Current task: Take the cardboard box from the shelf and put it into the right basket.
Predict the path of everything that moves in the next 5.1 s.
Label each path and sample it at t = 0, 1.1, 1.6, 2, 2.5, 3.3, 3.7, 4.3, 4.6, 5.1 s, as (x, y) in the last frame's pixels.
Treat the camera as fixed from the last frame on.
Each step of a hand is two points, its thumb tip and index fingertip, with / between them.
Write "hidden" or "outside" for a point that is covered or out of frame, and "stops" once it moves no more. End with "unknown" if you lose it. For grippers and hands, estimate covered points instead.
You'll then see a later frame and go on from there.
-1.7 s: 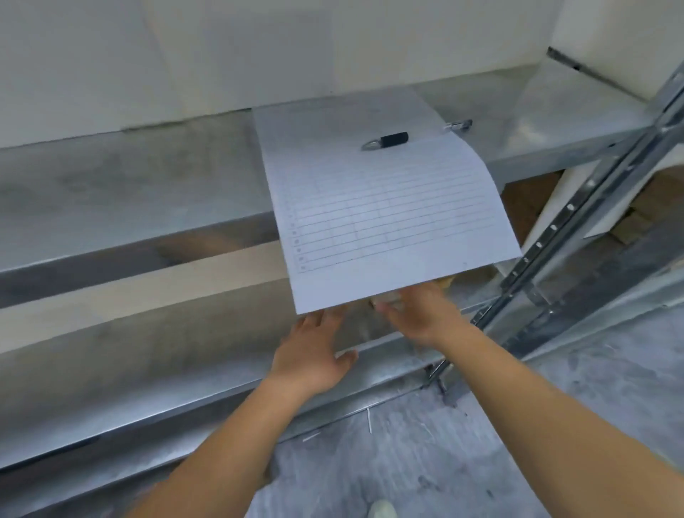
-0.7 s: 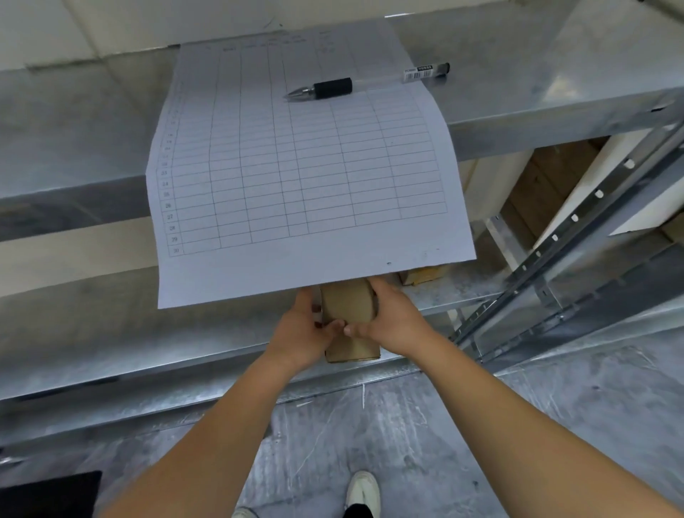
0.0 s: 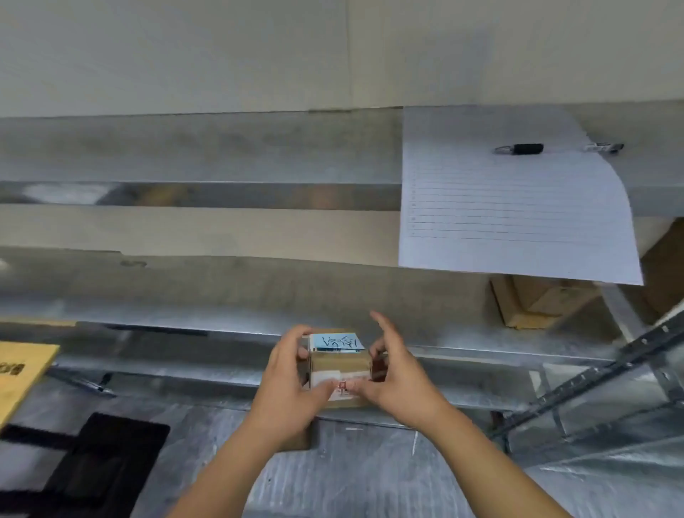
small cardboard box with blue handwritten note: (340, 368) hidden hidden outside outside outside outside outside outside outside
left hand: (333, 383)/(321, 337) outside outside outside outside outside outside outside outside outside
right hand: (343, 386)/(370, 310) outside outside outside outside outside outside outside outside outside

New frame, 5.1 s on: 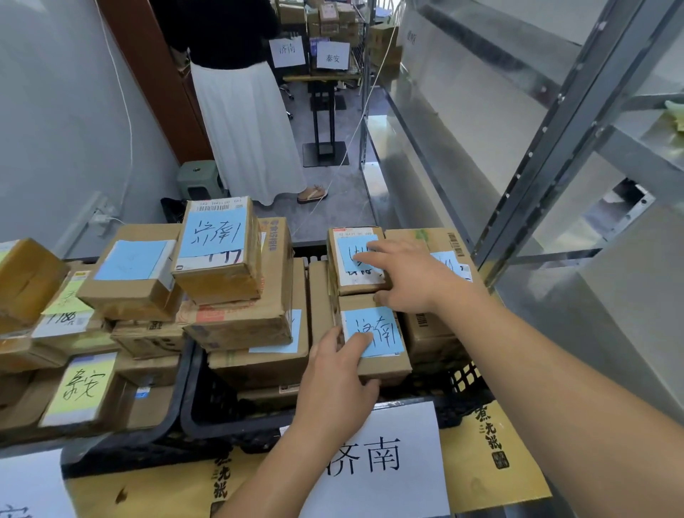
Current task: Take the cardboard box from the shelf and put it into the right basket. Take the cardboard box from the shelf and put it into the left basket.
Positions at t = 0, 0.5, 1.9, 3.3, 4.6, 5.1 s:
left hand: (375, 376)/(369, 331) (391, 378)/(362, 309) outside unknown
right hand: (374, 296)/(355, 249) (384, 322)/(384, 265) outside unknown

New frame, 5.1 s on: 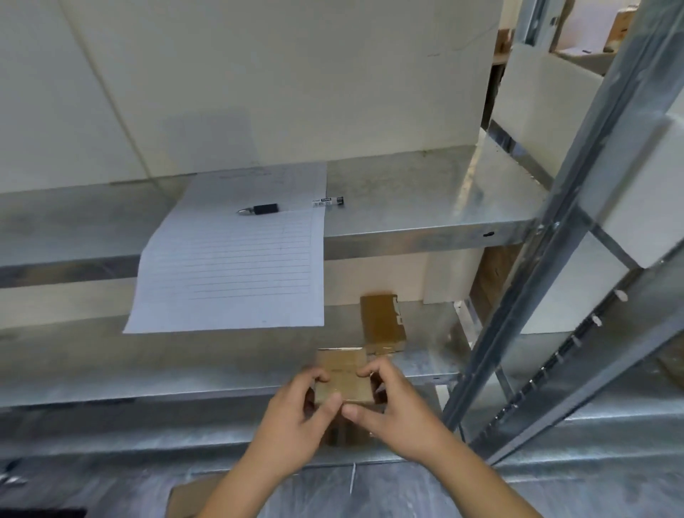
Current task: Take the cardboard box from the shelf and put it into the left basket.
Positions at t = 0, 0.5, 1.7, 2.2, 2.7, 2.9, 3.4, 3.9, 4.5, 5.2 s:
small cardboard box with yellow handwritten note: (343, 390) outside hidden hidden hidden hidden hidden hidden hidden hidden
left hand: (338, 399)/(331, 380) outside/(62, 467) unknown
right hand: (342, 408)/(357, 378) outside/(154, 406) unknown

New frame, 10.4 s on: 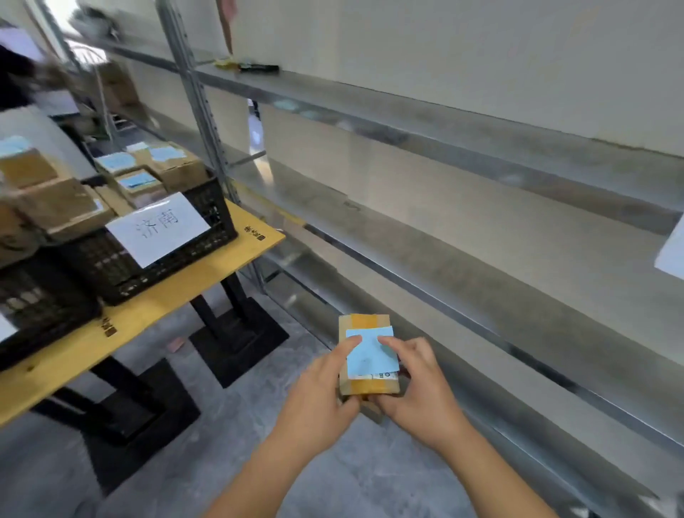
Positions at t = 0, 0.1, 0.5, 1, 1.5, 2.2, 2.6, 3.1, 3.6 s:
orange-taped cardboard box with blank blue note: (369, 355) (328, 349) (203, 331) (116, 271) outside outside outside outside outside
left hand: (360, 393)/(358, 335) (318, 390)/(311, 330) (192, 379)/(181, 342) (110, 308)/(100, 284) outside outside outside outside outside
right hand: (368, 398)/(378, 339) (325, 393)/(333, 341) (206, 374)/(205, 331) (132, 301)/(120, 263) (6, 309)/outside outside outside outside outside

